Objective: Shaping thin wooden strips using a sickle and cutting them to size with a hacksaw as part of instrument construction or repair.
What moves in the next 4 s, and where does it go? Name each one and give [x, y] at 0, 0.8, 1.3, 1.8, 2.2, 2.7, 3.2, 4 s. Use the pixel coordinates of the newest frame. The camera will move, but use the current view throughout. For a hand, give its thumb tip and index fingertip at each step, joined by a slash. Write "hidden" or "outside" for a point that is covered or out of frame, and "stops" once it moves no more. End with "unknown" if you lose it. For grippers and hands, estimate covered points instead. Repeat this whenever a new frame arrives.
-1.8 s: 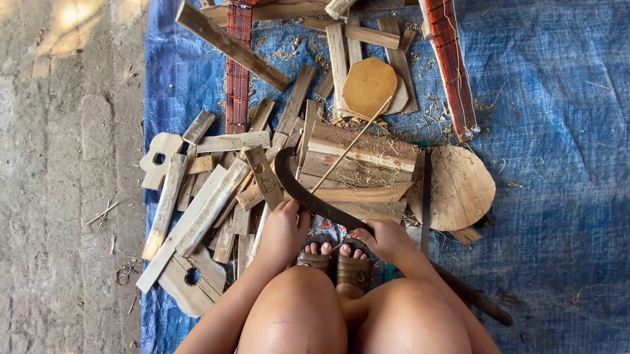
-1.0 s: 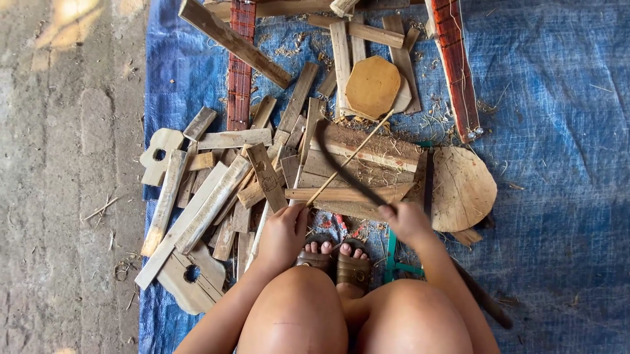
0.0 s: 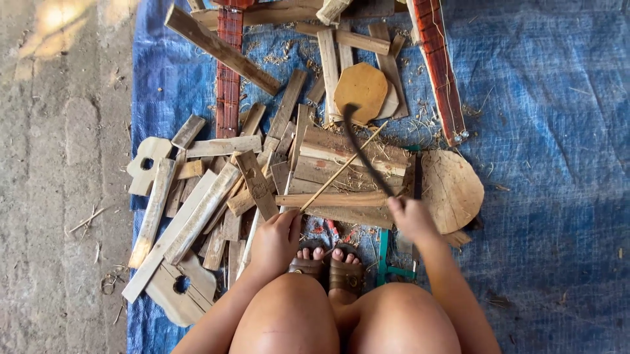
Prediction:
long-handled curved sickle: [390, 194] [399, 184] [385, 201] [422, 171] [421, 192] [415, 222] [398, 236] [388, 220]
thin wooden stick: [339, 171] [338, 169] [338, 169] [347, 164] [332, 146] [318, 143] [344, 152] [350, 168]
left hand: [297, 219]/[298, 215] [297, 219]/[298, 214] [298, 219]/[298, 214] [299, 222]/[299, 216] [292, 216]/[304, 225] [289, 214]/[298, 205] [314, 212]/[318, 218] [313, 218]/[314, 216]
right hand: [388, 203]/[393, 217] [398, 195]/[401, 212] [385, 211]/[390, 221] [421, 172]/[418, 199] [423, 199]/[421, 225] [420, 226]/[415, 248] [399, 242]/[403, 258] [381, 221]/[393, 224]

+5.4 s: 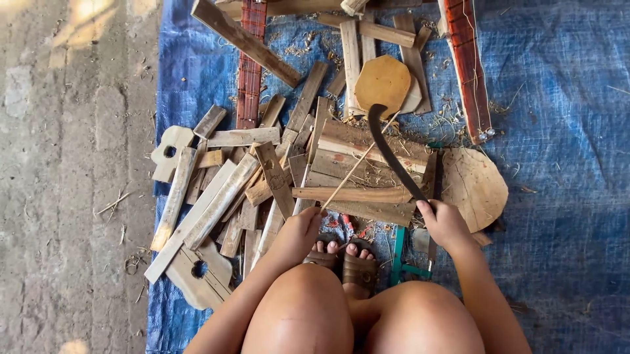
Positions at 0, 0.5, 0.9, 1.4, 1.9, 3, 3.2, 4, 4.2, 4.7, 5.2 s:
long-handled curved sickle: [420, 198] [431, 202] [401, 213] [429, 213] [442, 213] [385, 227] [408, 206] [384, 230] [395, 221] [398, 229] [420, 216]
thin wooden stick: [355, 166] [305, 163] [305, 182] [326, 197] [329, 234] [329, 212] [325, 214] [329, 208] [327, 211] [324, 216] [325, 219]
left hand: [319, 220]/[323, 216] [338, 198]/[339, 196] [355, 206]/[356, 201] [324, 219]/[326, 213] [325, 239]/[323, 239] [328, 219]/[325, 229] [326, 217]/[326, 223] [324, 217]/[326, 213] [322, 218]/[325, 216] [321, 222]/[322, 220] [321, 225]/[322, 230]
right hand: [419, 204]/[422, 216] [436, 206]/[422, 229] [385, 215]/[382, 217] [409, 223]/[406, 229] [418, 224]/[416, 228] [381, 231]/[397, 231] [403, 211]/[418, 209] [383, 231]/[392, 226] [388, 226]/[401, 222] [398, 235]/[403, 236] [415, 223]/[427, 221]

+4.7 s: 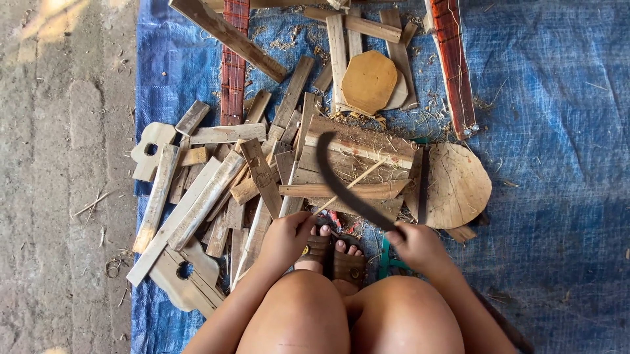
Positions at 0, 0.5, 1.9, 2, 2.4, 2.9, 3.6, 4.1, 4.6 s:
long-handled curved sickle: [388, 226] [410, 213] [373, 230] [370, 228] [398, 208] [384, 211] [402, 200] [398, 211] [373, 229]
left hand: [311, 222]/[312, 219] [311, 225]/[312, 230] [312, 218]/[313, 219] [315, 219]/[316, 222] [308, 223]/[309, 225] [304, 222]/[306, 224] [307, 223]/[309, 225] [302, 228]/[304, 226] [302, 228]/[304, 230]
right hand: [388, 232]/[393, 232] [405, 220]/[416, 217] [372, 230]/[376, 232] [367, 228]/[374, 231] [394, 212]/[402, 212] [378, 217]/[387, 214] [397, 209]/[409, 211] [397, 218]/[399, 232] [369, 225]/[379, 236]

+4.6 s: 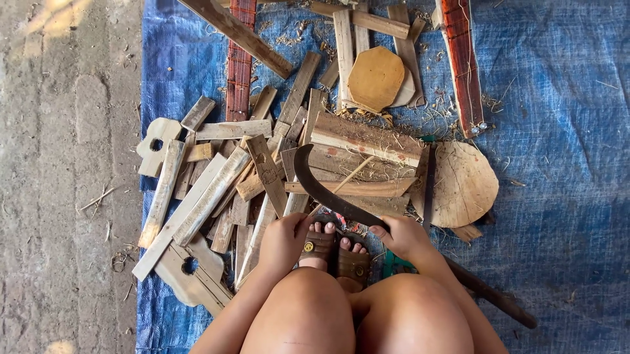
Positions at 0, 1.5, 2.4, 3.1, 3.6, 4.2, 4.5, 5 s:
long-handled curved sickle: [378, 223] [398, 197] [409, 179] [397, 226] [383, 227] [442, 186] [383, 228] [408, 203]
thin wooden stick: [308, 216] [293, 221] [302, 208] [306, 211] [315, 212] [309, 215] [313, 214] [299, 224]
right hand: [374, 220]/[383, 230] [395, 205]/[402, 210] [407, 186]/[411, 203] [400, 226]/[394, 235] [379, 230]/[387, 225] [436, 192]/[441, 204] [377, 229]/[379, 229] [404, 208]/[410, 208]

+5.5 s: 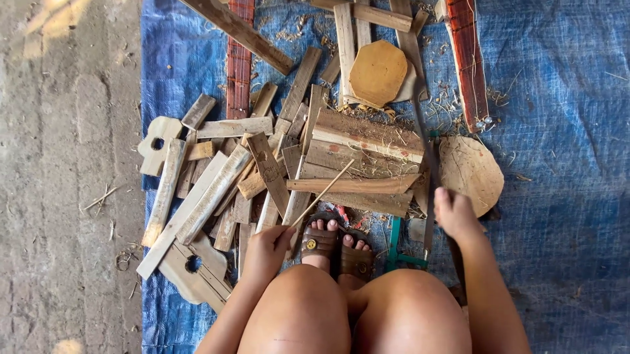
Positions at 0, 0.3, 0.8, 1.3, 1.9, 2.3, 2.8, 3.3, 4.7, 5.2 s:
long-handled curved sickle: [437, 185] [380, 225] [392, 221] [447, 188] [379, 225] [395, 209] [406, 217] [409, 218] [361, 217] [368, 210]
thin wooden stick: [294, 224] [308, 218] [320, 212] [295, 219] [319, 216] [305, 222] [304, 210] [296, 172] [310, 198] [310, 202]
left hand: [292, 231]/[293, 233] [307, 221]/[311, 226] [316, 220]/[317, 221] [291, 225]/[296, 229] [316, 222]/[319, 228] [304, 229]/[303, 237] [297, 216]/[308, 219] [298, 190]/[301, 186] [291, 206]/[305, 221] [298, 210]/[306, 228]
right hand: [439, 189]/[435, 214] [381, 227]/[381, 229] [390, 220]/[396, 227] [445, 192]/[444, 215] [382, 223]/[377, 231] [394, 220]/[398, 216] [409, 218]/[402, 222] [412, 220]/[405, 229] [362, 218]/[367, 237] [370, 207]/[375, 231]

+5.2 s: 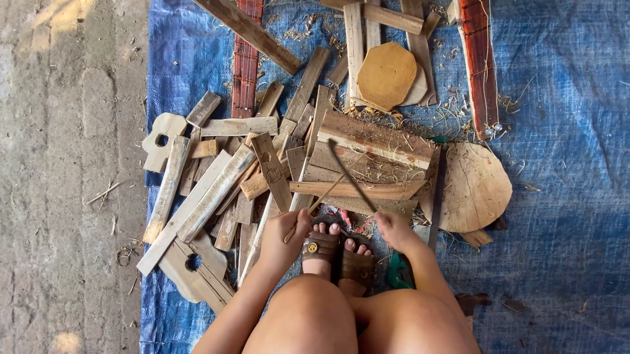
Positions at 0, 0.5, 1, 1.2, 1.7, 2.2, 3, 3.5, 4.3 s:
long-handled curved sickle: [375, 211] [375, 216] [371, 226] [363, 232] [361, 233] [378, 225] [378, 220] [378, 220] [372, 229]
thin wooden stick: [317, 203] [318, 204] [320, 208] [325, 198] [311, 209] [312, 210] [319, 211] [320, 212] [328, 210]
left hand: [305, 211]/[312, 229] [309, 215]/[308, 234] [313, 221]/[314, 228] [315, 226]/[313, 221] [294, 207]/[307, 232] [301, 211]/[304, 236] [311, 220]/[314, 228] [311, 223]/[314, 230] [315, 231]/[315, 228]
right hand: [377, 208]/[382, 233] [379, 217]/[386, 240] [373, 224]/[381, 249] [369, 229]/[377, 252] [364, 232]/[369, 254] [381, 224]/[384, 249] [381, 219]/[384, 243] [383, 219]/[385, 245] [374, 229]/[381, 254]

